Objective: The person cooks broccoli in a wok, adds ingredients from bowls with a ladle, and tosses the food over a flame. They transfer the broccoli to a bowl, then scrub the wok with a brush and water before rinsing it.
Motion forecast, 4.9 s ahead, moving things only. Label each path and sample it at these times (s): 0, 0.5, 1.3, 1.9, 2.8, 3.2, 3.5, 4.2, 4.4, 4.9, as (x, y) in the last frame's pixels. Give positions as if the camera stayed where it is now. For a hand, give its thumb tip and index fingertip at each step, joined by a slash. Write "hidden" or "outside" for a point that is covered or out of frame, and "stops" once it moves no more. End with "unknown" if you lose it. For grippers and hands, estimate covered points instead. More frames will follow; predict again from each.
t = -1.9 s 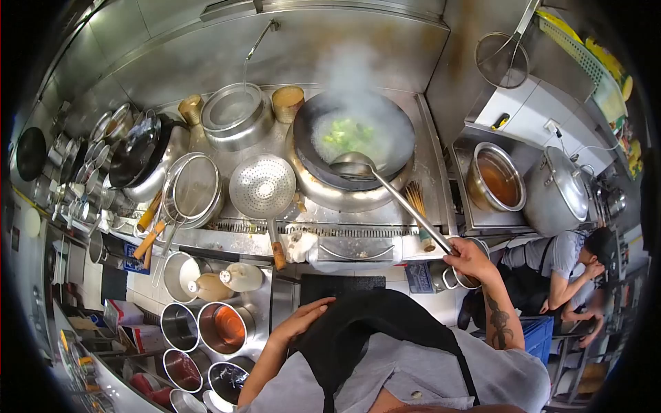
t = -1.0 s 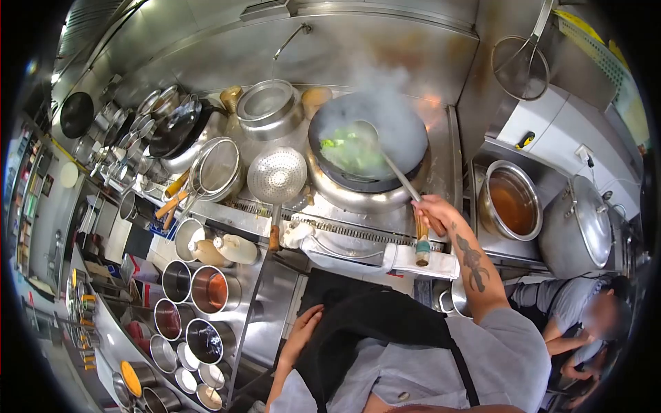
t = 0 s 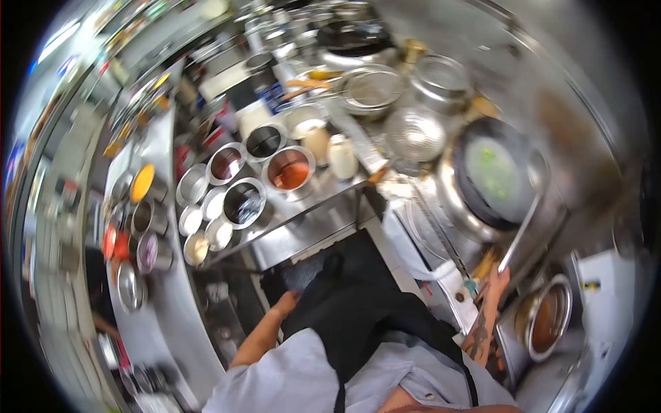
long steel ladle: (525, 222) (518, 229) (490, 198) (275, 119) (118, 192) (120, 196) (124, 203) stops
golden fried garlic cloves: hidden hidden hidden hidden hidden hidden (142, 199) (148, 190) (150, 187) (146, 191)
left hand: (300, 296)/(302, 294) (271, 295)/(274, 294) (160, 278)/(161, 277) (122, 236)/(122, 235) (136, 218)/(139, 218) (129, 219)/(131, 217) (119, 205)/(119, 204) (127, 213)/(128, 215) (134, 220)/(135, 221) (135, 216)/(136, 218)
right hand: (497, 262)/(497, 264) (497, 259)/(496, 265) (476, 208)/(474, 219) (292, 172)/(276, 168) (127, 220)/(130, 219) (129, 222)/(132, 221) (133, 226)/(135, 225) (134, 221)/(135, 222) (134, 222)/(134, 223) (132, 227)/(133, 227)

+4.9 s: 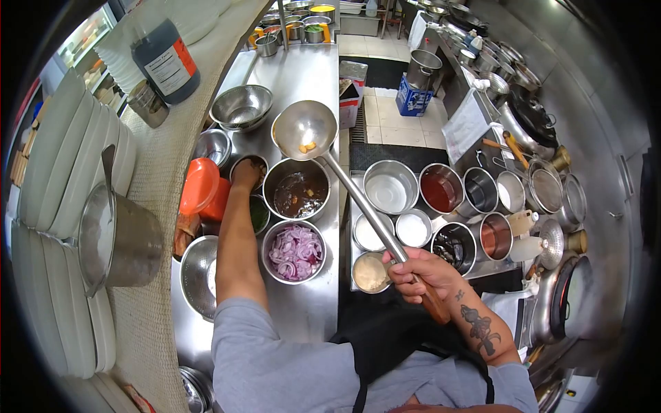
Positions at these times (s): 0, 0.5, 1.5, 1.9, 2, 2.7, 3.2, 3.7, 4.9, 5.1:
long steel ladle: (357, 196) (366, 205) (575, 301) (570, 310) (566, 300) (580, 286) (586, 335) (579, 345) (576, 326) (581, 330)
golden fried garlic cloves: (307, 147) (310, 153) (573, 234) (567, 268) (560, 259) (543, 248) stops
left hand: (260, 167)/(255, 169) (263, 142)/(257, 144) (471, 312)/(469, 312) (503, 325)/(500, 325) (509, 322)/(506, 322) (529, 301)/(526, 300) (516, 302)/(513, 301) (509, 303)/(506, 291) (495, 307)/(492, 299) (492, 307)/(489, 299)
right hand: (398, 268)/(387, 262) (397, 271)/(388, 265) (548, 337)/(550, 331) (553, 330)/(553, 328) (550, 318)/(550, 318) (563, 315)/(563, 313) (566, 356)/(567, 354) (560, 383)/(563, 378) (561, 350)/(562, 348) (562, 361)/(569, 357)

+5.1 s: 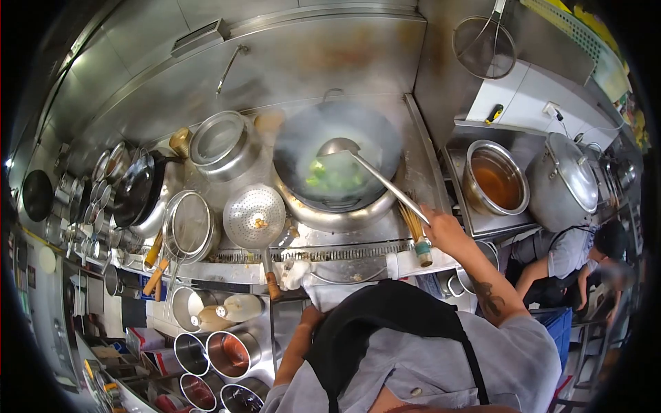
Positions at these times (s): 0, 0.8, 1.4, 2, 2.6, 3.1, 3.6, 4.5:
long steel ladle: (380, 179) (366, 183) (388, 185) (367, 171) (384, 182) (372, 174) (365, 195) (398, 177)
broccoli florets: (333, 176) (333, 167) (326, 169) (325, 167) (333, 173) (334, 169) (357, 164) (332, 167)
left hand: (325, 311)/(317, 309) (323, 318)/(314, 316) (327, 318)/(314, 319) (323, 320)/(314, 322) (321, 316)/(317, 316) (325, 317)/(319, 314) (327, 320)/(322, 316) (434, 358)/(450, 345)
right hand: (427, 227)/(425, 206) (399, 219)/(398, 206) (434, 228)/(429, 212) (374, 197)/(377, 198) (415, 228)/(414, 214) (399, 212)/(400, 197) (398, 235)/(395, 219) (426, 225)/(428, 208)

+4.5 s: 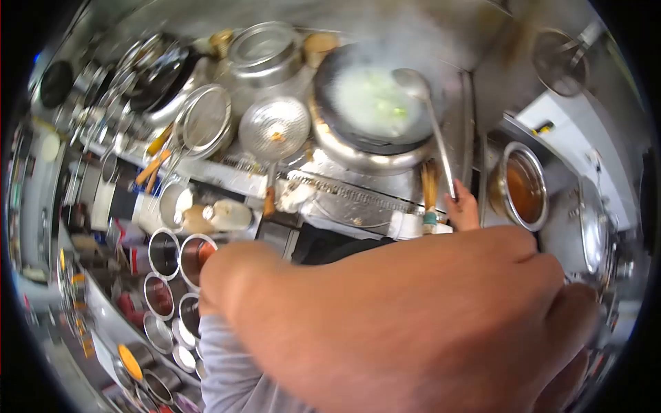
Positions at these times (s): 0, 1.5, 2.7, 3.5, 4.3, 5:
long steel ladle: (437, 136) (439, 167) (419, 145) (432, 135) (438, 132) (433, 116)
white cloth: (297, 196) (297, 196) (294, 168) (291, 207) (442, 221) (380, 228)
broccoli florets: (384, 105) (384, 105) (384, 105) (384, 105) (384, 105) (380, 88)
left hand: (483, 325)/(524, 308) (311, 233)/(308, 231) (290, 165)/(303, 161) (287, 198)/(298, 197) (466, 271)/(463, 247) (370, 239)/(379, 201)
right hand: (447, 196)/(455, 180) (474, 232)/(476, 212) (432, 207)/(430, 197) (442, 206)/(445, 191) (438, 177)/(440, 174) (437, 158)/(442, 152)

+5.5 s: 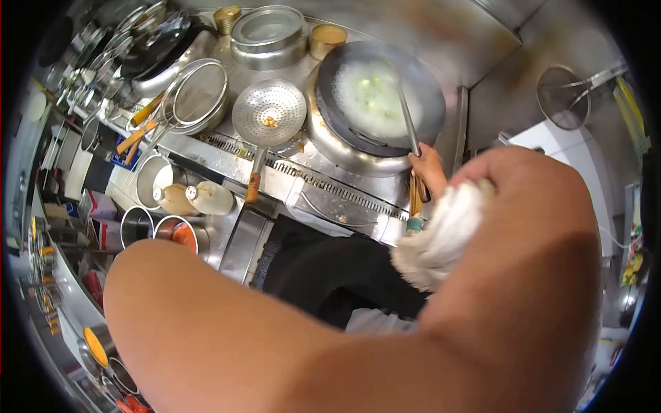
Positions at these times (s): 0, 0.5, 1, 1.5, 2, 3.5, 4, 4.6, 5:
long steel ladle: (408, 122) (404, 125) (422, 135) (436, 122) (430, 129) (420, 153) (432, 142) (443, 130) (459, 143)
white cloth: (444, 235) (437, 220) (292, 213) (278, 213) (286, 205) (305, 203) (332, 183) (351, 141) (351, 138)
broccoli florets: (374, 91) (368, 94) (378, 104) (385, 101) (385, 98) (392, 115) (390, 103) (387, 95) (389, 97)
left hand: (455, 236)/(472, 203) (442, 244)/(444, 228) (312, 208)/(313, 195) (273, 195)/(290, 195) (303, 194)/(298, 186) (298, 179)/(320, 185) (329, 158)/(350, 170) (358, 123)/(366, 131) (366, 131)/(366, 133)
right hand: (410, 153)/(413, 148) (403, 150)/(403, 150) (436, 190)/(439, 183) (433, 161)/(440, 153) (443, 191)/(448, 173) (440, 227)/(445, 205) (433, 202)/(439, 188) (436, 210)/(449, 194) (444, 219)/(456, 206)

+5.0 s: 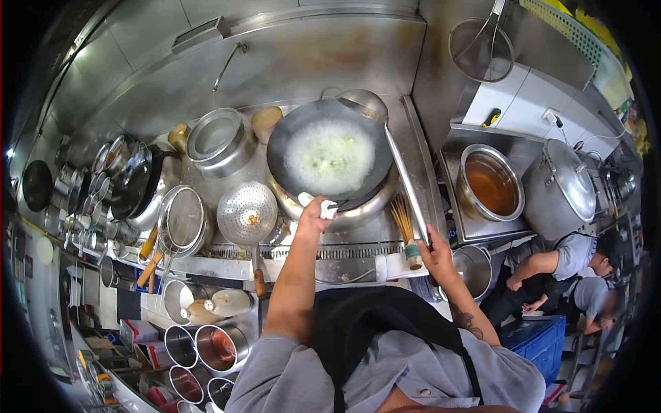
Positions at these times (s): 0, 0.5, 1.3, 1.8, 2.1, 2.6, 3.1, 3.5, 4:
long steel ladle: (401, 168) (423, 152) (365, 174) (315, 183) (266, 171) (204, 147) (278, 158) (273, 226) (265, 228)
black wok: (329, 154) (332, 167) (302, 191) (281, 194) (264, 193) (249, 180) (269, 177) (274, 176) (275, 177)
white cloth: (321, 205) (329, 233) (300, 266) (283, 268) (272, 267) (266, 255) (285, 250) stops
broccoli florets: (330, 157) (331, 171) (303, 196) (282, 201) (273, 202) (254, 201) (250, 216) stops
left hand: (326, 197)/(327, 199) (330, 222)/(331, 222) (299, 256)/(303, 257) (284, 258)/(288, 259) (272, 258)/(276, 257) (263, 246)/(270, 242) (284, 240)/(289, 241) (286, 235)/(292, 238) (289, 235)/(297, 238)
right hand: (419, 242)/(426, 224) (441, 227)/(444, 210) (408, 246)/(408, 218) (379, 216)/(357, 193) (328, 180)/(298, 167) (236, 136)/(220, 132) (327, 194)/(312, 161) (281, 244)/(288, 225) (281, 254)/(291, 234)

